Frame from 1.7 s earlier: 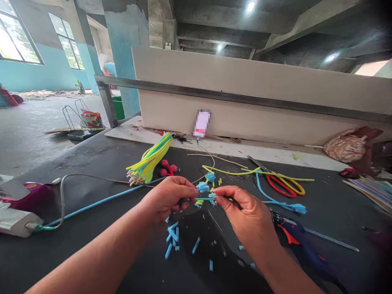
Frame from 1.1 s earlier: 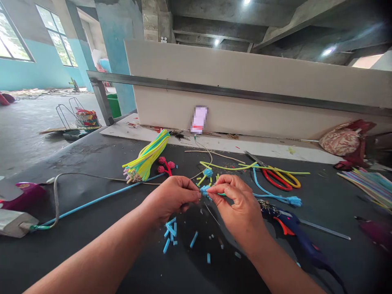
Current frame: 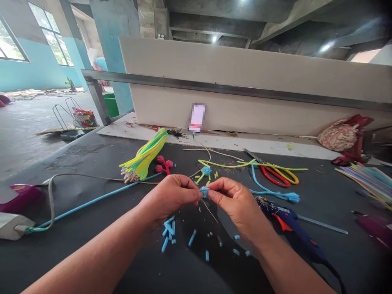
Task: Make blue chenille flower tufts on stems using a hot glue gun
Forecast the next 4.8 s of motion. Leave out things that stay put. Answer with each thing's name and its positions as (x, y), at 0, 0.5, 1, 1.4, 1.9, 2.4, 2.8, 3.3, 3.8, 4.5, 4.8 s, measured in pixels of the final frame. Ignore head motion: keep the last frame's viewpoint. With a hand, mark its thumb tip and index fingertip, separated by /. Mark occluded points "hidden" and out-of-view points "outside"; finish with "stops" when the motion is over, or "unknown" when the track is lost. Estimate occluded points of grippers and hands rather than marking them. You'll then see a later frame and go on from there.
blue chenille flower tuft on stem: (205, 192) (199, 174) (197, 174) (203, 189) (205, 187) (207, 194) (206, 196) (185, 166) (182, 176) (188, 185) (189, 186)
short blue chenille piece: hidden hidden hidden hidden hidden hidden hidden hidden hidden (206, 176) (198, 208)
left hand: (205, 193)/(198, 199) (194, 177)/(189, 185) (192, 176)/(182, 184) (202, 186)/(191, 194) (206, 187)/(194, 196) (204, 199)/(198, 205) (207, 203)/(198, 209) (185, 174)/(179, 182) (181, 182)/(175, 189) (185, 192)/(180, 194) (186, 193)/(180, 195)
right hand: (207, 192)/(207, 192) (214, 181)/(207, 178) (208, 189)/(202, 181) (205, 194)/(203, 187) (209, 193)/(206, 182) (211, 193)/(209, 189) (207, 197)/(205, 193) (197, 195)/(192, 187) (186, 206)/(182, 213) (208, 182)/(211, 193) (206, 190)/(208, 203)

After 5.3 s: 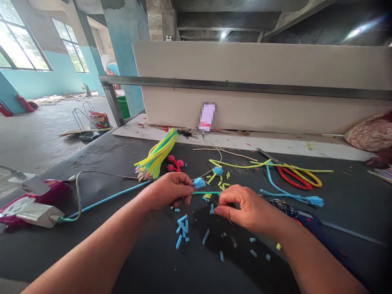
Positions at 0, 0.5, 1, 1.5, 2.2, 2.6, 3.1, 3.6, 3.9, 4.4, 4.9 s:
blue chenille flower tuft on stem: (198, 183) (200, 185) (205, 192) (205, 195) (206, 195) (208, 192) (209, 194) (210, 196) (208, 190) (208, 193) (209, 195)
short blue chenille piece: (212, 209) (211, 202) (210, 195) hidden hidden hidden hidden hidden hidden hidden hidden
left hand: (197, 191)/(191, 192) (197, 193)/(192, 193) (201, 199)/(198, 198) (204, 202)/(201, 202) (208, 197)/(199, 203) (207, 194)/(199, 201) (208, 196)/(200, 204) (209, 199)/(202, 206) (205, 192)/(199, 200) (209, 197)/(202, 203) (206, 193)/(201, 203)
right hand: (217, 207)/(225, 217) (222, 203)/(219, 210) (216, 194)/(214, 198) (214, 194)/(216, 202) (215, 192)/(212, 197) (211, 200)/(205, 183) (209, 197)/(206, 194) (209, 199)/(207, 199) (214, 194)/(206, 181) (211, 192)/(207, 191) (213, 196)/(208, 190)

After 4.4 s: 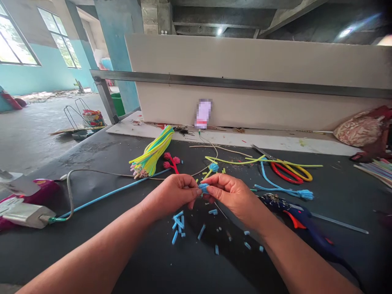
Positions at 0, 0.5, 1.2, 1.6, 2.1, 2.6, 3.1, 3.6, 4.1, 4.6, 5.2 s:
blue chenille flower tuft on stem: (203, 188) (204, 190) (204, 185) (205, 184) (221, 176) (242, 172) (230, 177) (220, 181) (205, 162) (195, 158) (197, 163)
left hand: (205, 192)/(198, 198) (201, 188)/(197, 198) (203, 189)/(196, 193) (202, 191)/(197, 191) (218, 182)/(210, 188) (240, 177)/(228, 182) (224, 180)/(218, 187) (217, 180)/(218, 189) (203, 171)/(201, 179) (192, 166)/(188, 170) (195, 170)/(189, 174)
right hand: (206, 187)/(203, 186) (209, 191)/(203, 185) (208, 189)/(203, 179) (208, 192)/(203, 180) (225, 178)/(223, 176) (255, 170)/(250, 178) (240, 173)/(232, 174) (230, 176)/(223, 175) (244, 164)/(235, 159) (352, 193)/(334, 187) (315, 235)/(313, 230)

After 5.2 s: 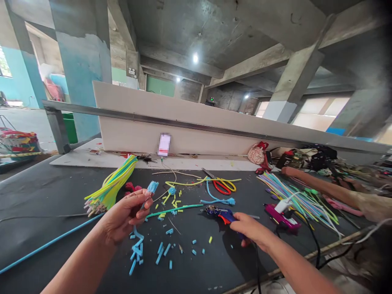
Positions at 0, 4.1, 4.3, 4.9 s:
blue chenille flower tuft on stem: (153, 188) (173, 198) (173, 198) (173, 193)
dark blue hot glue gun: (227, 216) (214, 218) (213, 219) (218, 218)
left hand: (151, 194)/(146, 198) (172, 204)/(166, 211) (173, 205)/(167, 212) (169, 199)/(169, 209)
right hand: (231, 227)/(231, 223) (211, 227)/(203, 232) (209, 229)/(202, 233) unknown

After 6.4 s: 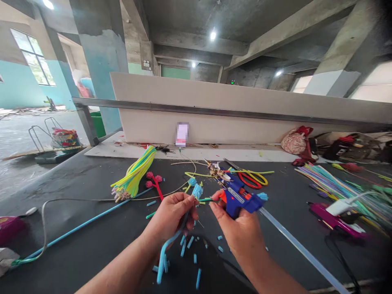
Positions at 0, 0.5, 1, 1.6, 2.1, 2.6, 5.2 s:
dark blue hot glue gun: (239, 197) (230, 198) (240, 215) (233, 217) (232, 219) (237, 217) hidden
left hand: (197, 196)/(197, 206) (194, 195)/(193, 205) (191, 193)/(193, 201) (191, 193)/(193, 202) (191, 193)/(191, 202) (193, 195)/(189, 205) (184, 205)/(186, 211)
right hand: (214, 203)/(216, 200) (210, 202)/(212, 203) (226, 222)/(220, 219) (220, 227)/(217, 230) (221, 227)/(216, 223) (223, 224)/(219, 224) unknown

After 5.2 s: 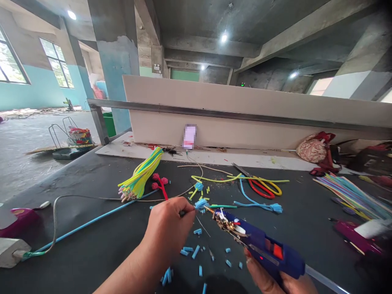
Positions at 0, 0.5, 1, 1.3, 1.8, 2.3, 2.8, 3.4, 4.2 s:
blue chenille flower tuft on stem: (200, 204) (201, 205) (195, 198) (189, 192) (167, 172) (188, 192) (192, 200) (198, 209) (198, 210)
dark blue hot glue gun: hidden hidden (272, 226) (263, 207) (271, 227) (276, 235) (276, 235) hidden hidden
short blue chenille piece: (196, 252) (196, 252) (196, 252) (196, 252) (196, 252) (196, 252) (206, 235) (203, 208) hidden
left hand: (190, 212)/(192, 218) (189, 213)/(193, 219) (195, 205)/(188, 211) (190, 195)/(183, 203) (164, 182)/(163, 184) (184, 199)/(178, 203) (190, 204)/(184, 208) (188, 214)/(191, 218) (192, 212)/(192, 218)

